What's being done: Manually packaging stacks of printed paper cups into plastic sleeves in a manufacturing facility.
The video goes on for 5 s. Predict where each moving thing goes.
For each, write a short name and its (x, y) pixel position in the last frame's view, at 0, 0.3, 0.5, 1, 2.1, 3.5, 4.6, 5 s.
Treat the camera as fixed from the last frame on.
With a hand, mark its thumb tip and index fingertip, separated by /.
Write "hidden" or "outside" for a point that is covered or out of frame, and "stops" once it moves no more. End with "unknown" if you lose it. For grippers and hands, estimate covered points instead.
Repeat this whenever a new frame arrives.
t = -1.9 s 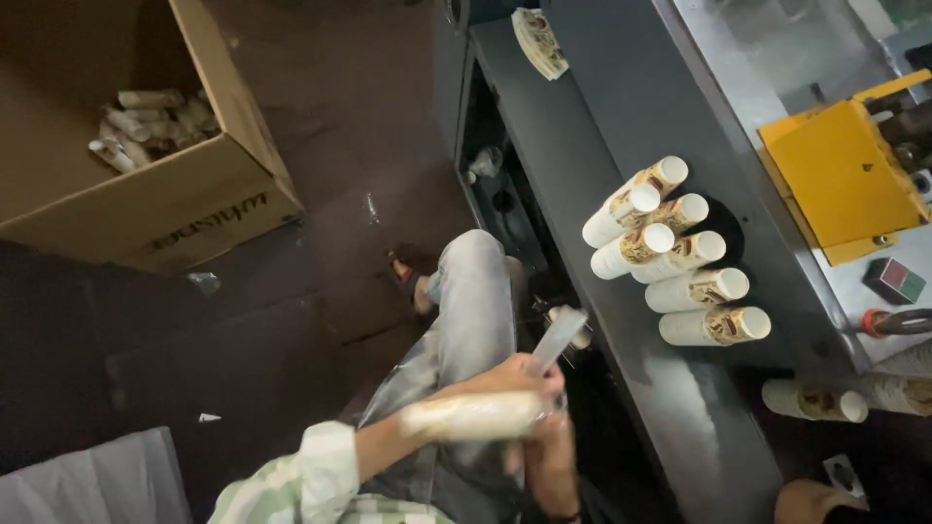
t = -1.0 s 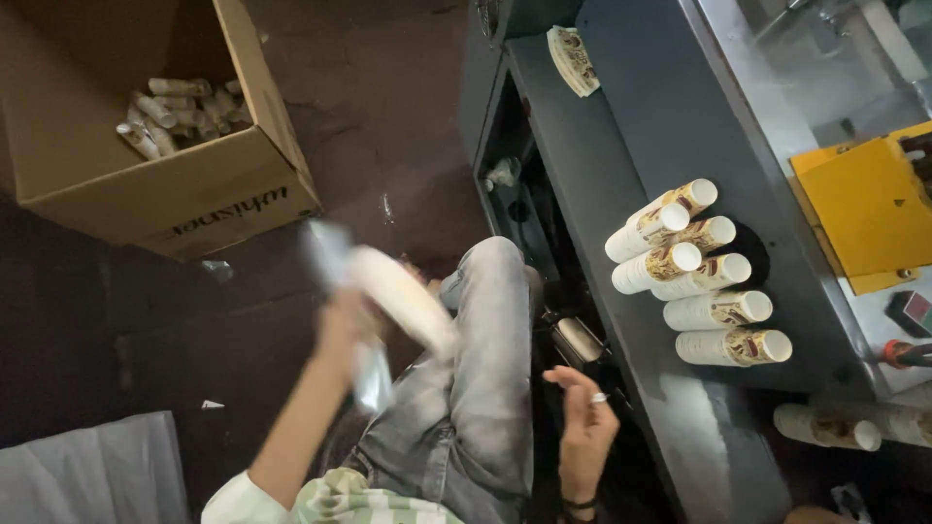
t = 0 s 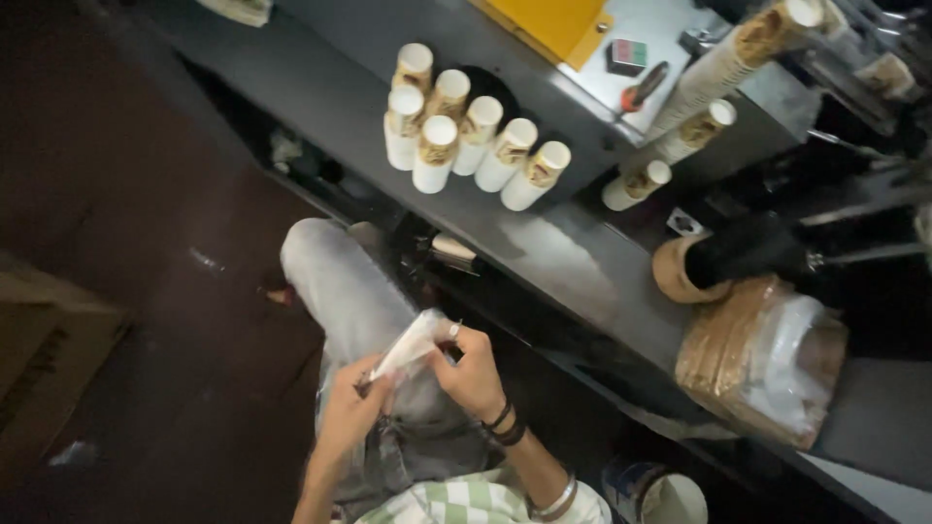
stack of printed paper cups: (434, 153) (434, 153) (434, 153) (434, 153) (434, 153) (429, 152) (410, 394) (368, 444)
bundle of clear plastic sleeves: (405, 349) (409, 350) (407, 346) (404, 367) (369, 381) (365, 189) (359, 368) (329, 373)
left hand: (394, 374)/(393, 379) (414, 382)/(404, 358) (417, 364)/(420, 359) (422, 370)/(417, 356) (388, 362)/(397, 355) (391, 149)/(398, 151) (377, 358)/(389, 341) (360, 394)/(368, 373)
right hand: (417, 347)/(417, 346) (417, 348)/(417, 350) (419, 356)/(429, 354) (422, 351)/(431, 350) (411, 349)/(397, 337) (447, 147)/(447, 139) (390, 311)/(376, 313) (357, 407)/(345, 374)

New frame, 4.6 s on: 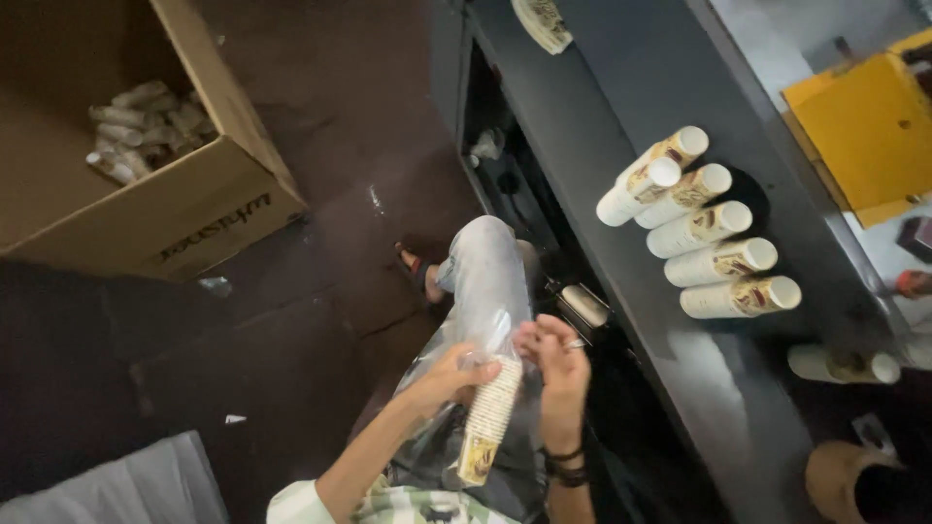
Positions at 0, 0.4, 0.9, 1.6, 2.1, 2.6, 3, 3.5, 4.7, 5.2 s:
stack of printed paper cups: (489, 419) (445, 439) hidden hidden hidden hidden hidden hidden hidden hidden
stack of printed paper cups: (638, 191) (638, 191) (638, 191) (638, 191) (638, 191) (638, 191) (638, 191) (638, 191) (460, 453) (455, 443)
bundle of clear plastic sleeves: (469, 371) (440, 358) (339, 318) (502, 380) (506, 394) (479, 405) (477, 394) (604, 178) (482, 360) (438, 365)
left hand: (494, 373)/(501, 363) (457, 393)/(467, 378) (369, 305)/(364, 285) (506, 374)/(509, 380) (511, 389)/(508, 378) (504, 384)/(501, 381) (515, 412)/(514, 398) (663, 160)/(660, 163) (504, 383)/(502, 377) (433, 372)/(437, 365)
right hand: (538, 343)/(522, 337) (468, 407)/(468, 371) (489, 388)/(486, 361) (536, 380)/(533, 384) (553, 381)/(545, 376) (555, 390)/(547, 406) (521, 421)/(513, 418) (706, 230)/(698, 221) (501, 408)/(482, 417) (509, 402)/(516, 364)

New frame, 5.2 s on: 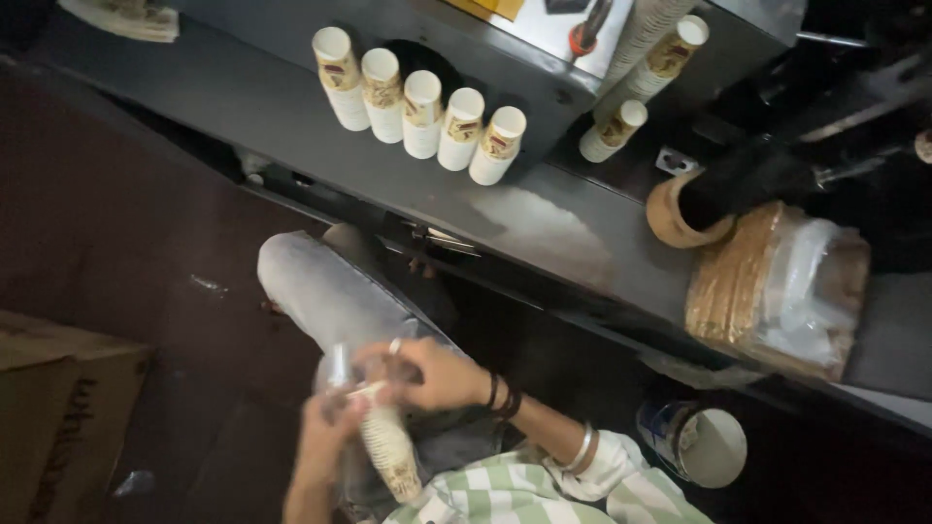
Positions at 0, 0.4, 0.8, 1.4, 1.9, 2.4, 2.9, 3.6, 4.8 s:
stack of printed paper cups: (498, 144) (498, 144) (498, 144) (498, 144) (498, 144) (498, 144) (498, 144) (494, 206) (402, 452)
bundle of clear plastic sleeves: (336, 390) (176, 478) (340, 390) (372, 362) (383, 400) (408, 404) (422, 406) (432, 233) (361, 393)
left hand: (333, 401)/(338, 389) (87, 465)/(148, 422) (283, 359)/(317, 332) (398, 354)/(398, 356) (385, 364)/(398, 353) (392, 367)/(402, 371) (448, 393)/(454, 387) (455, 222)/(467, 224) (382, 384)/(383, 363)
right hand: (373, 394)/(359, 354) (407, 335)/(422, 375) (438, 306)/(420, 328) (401, 324)/(403, 285) (466, 331)/(444, 324) (428, 328)/(425, 350) (454, 408)/(457, 409) (498, 208)/(489, 189) (378, 388)/(367, 376)

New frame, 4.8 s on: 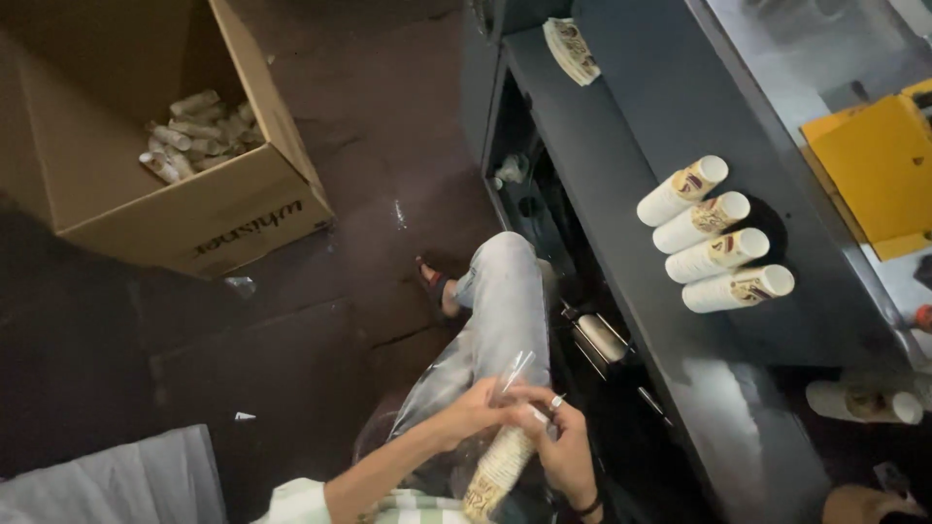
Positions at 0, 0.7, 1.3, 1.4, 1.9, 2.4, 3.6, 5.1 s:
stack of printed paper cups: (737, 288) (737, 288) (737, 288) (737, 288) (737, 288) (737, 288) (559, 393) hidden
bundle of clear plastic sleeves: (498, 396) (470, 384) (529, 395) (537, 395) (521, 403) (487, 436) (557, 383) hidden
left hand: (522, 407)/(528, 392) (501, 392)/(511, 343) (535, 418)/(537, 382) (533, 396)/(530, 404) (532, 375)/(540, 374) (534, 383)/(532, 393) (607, 376)/(611, 371) (562, 300)/(573, 305)
right hand: (525, 408)/(519, 391) (513, 386)/(514, 369) (565, 380)/(555, 384) (566, 379)/(557, 382) (553, 373)/(547, 356) (546, 391)/(539, 404) (636, 375)/(625, 375) outside

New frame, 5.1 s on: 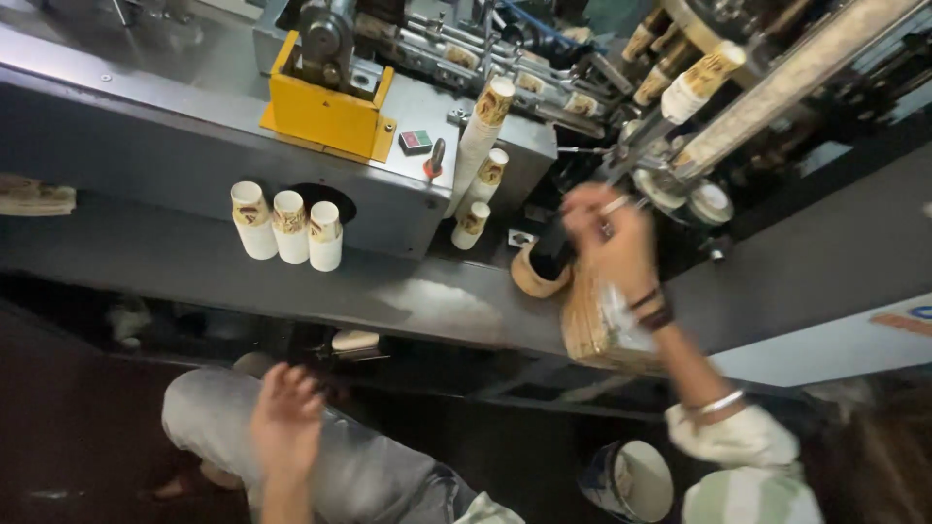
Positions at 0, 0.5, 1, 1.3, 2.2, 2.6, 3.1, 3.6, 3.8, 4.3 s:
long stack of printed paper cups: (786, 84) (782, 104) (778, 124) (345, 398) (377, 348) (362, 369) (345, 406) stops
stack of printed paper cups: hidden hidden hidden hidden hidden hidden (392, 240) (372, 242) (360, 246) (358, 250)
left hand: (266, 383)/(278, 374) (324, 362)/(338, 359) (330, 353)/(345, 351) (234, 387)/(277, 330) (354, 443)/(355, 368) (362, 435)/(355, 368) (350, 427)/(346, 363) (352, 417)/(348, 362) stops

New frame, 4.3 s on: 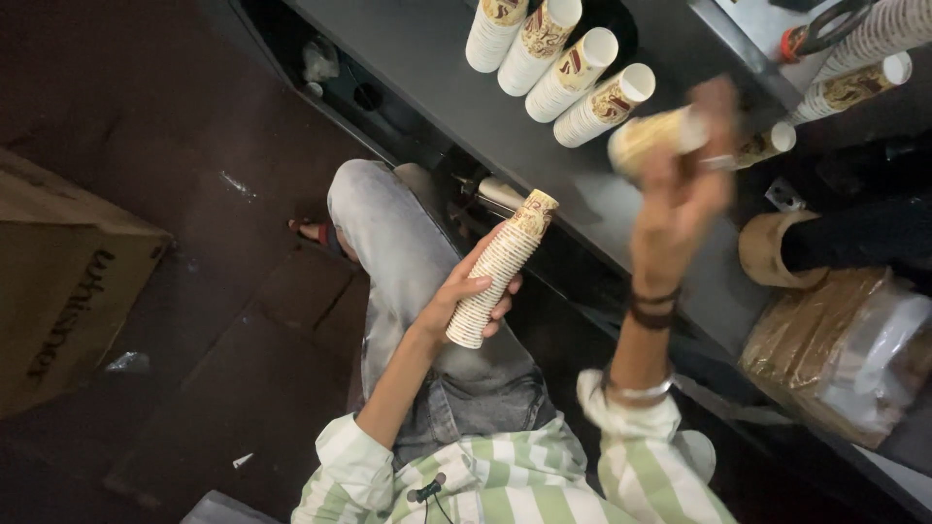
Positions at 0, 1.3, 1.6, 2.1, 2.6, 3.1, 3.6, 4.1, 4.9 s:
long stack of printed paper cups: (499, 269) (500, 255) (499, 255) (502, 254) (495, 259) (530, 250) (764, 135) (655, 160) (651, 165)
stack of printed paper cups: hidden (655, 157) (638, 132) stops
short stack of printed paper cups: (763, 144) (763, 144) (763, 144) (763, 144) (763, 144) (763, 144) (710, 163) hidden hidden
left hand: (487, 282)/(509, 221) (486, 249)/(508, 244) (485, 250)/(509, 245) (486, 245)/(513, 243) (471, 243)/(507, 239) (468, 235)/(520, 240) (481, 249)/(513, 243) stops
right hand: (646, 151)/(685, 103) (595, 182)/(637, 167) (598, 150)/(645, 131) (671, 121)/(739, 83) (529, 261)/(551, 218) (515, 268)/(538, 230) (708, 151)/(757, 136) (646, 173)/(699, 135) (759, 174)/(855, 160)

